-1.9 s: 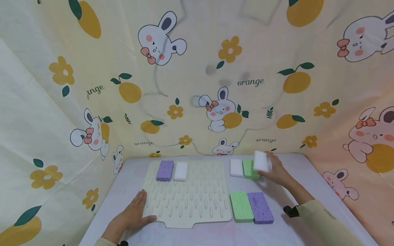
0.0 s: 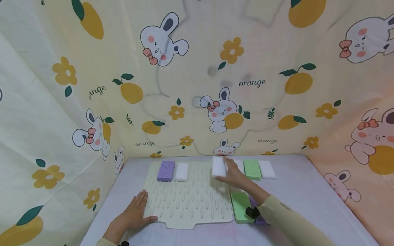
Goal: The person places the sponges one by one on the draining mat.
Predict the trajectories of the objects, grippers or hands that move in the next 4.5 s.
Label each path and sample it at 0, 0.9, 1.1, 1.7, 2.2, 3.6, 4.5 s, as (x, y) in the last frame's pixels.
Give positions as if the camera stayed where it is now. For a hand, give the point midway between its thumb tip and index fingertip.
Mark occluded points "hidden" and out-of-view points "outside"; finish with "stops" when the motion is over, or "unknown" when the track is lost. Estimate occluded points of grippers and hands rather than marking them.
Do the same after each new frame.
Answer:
white sponge: (219, 167) (206, 168) (204, 169) (198, 171) stops
right hand: (224, 167) (211, 168) (209, 169) (203, 170) (201, 171) (213, 168) (235, 167)

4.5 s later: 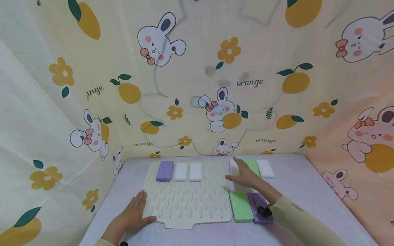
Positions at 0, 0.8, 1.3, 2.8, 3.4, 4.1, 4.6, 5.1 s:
right hand: (233, 167) (251, 168) (260, 168) (268, 168) (267, 168) (271, 168) (272, 164) (263, 163)

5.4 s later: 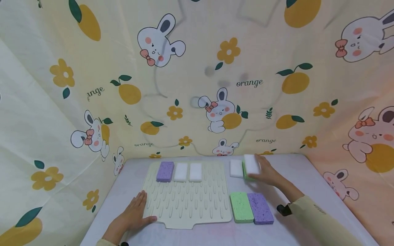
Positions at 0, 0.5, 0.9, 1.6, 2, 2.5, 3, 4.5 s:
white sponge: (252, 165) (240, 166) (233, 166) (222, 167) (216, 169) (212, 170) hidden (213, 172)
right hand: (255, 164) (244, 165) (237, 165) (226, 167) (221, 169) (216, 170) unknown

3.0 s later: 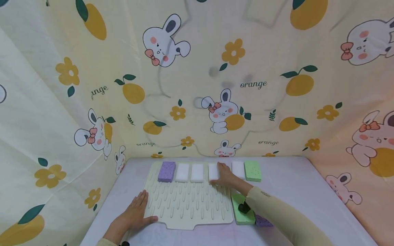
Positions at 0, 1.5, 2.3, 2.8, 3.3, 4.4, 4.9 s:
purple sponge: (262, 221) (262, 221) (262, 221) (262, 221) (268, 209) (262, 196) (249, 193)

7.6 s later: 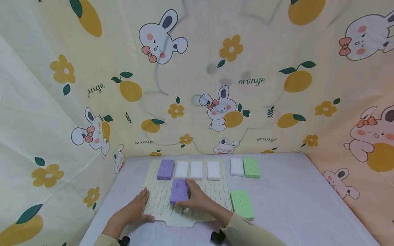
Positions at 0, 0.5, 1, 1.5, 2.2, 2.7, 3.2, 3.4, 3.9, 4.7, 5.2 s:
purple sponge: (179, 191) (170, 193) (165, 193) (162, 196) stops
green sponge: (243, 205) (243, 205) (243, 205) (243, 205) (243, 205) (243, 205) (243, 205) (243, 205) (243, 205) (243, 205) (252, 205)
right hand: (185, 190) (176, 192) (171, 192) (168, 193) (171, 192) (186, 190) (204, 189) (212, 190) (232, 194) (247, 202) (249, 204)

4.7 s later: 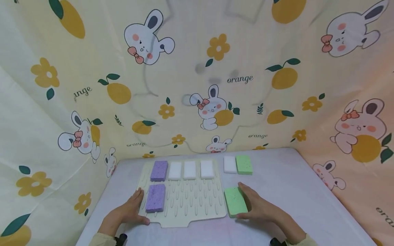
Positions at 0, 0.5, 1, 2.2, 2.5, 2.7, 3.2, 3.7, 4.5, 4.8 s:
green sponge: (235, 202) (235, 202) (236, 202) (217, 195) (212, 192) (206, 193) (194, 194) (184, 194) (175, 196) (173, 196)
right hand: (240, 199) (242, 201) (242, 201) (225, 193) (219, 191) (213, 191) (202, 192) (192, 194) (183, 194) (182, 194)

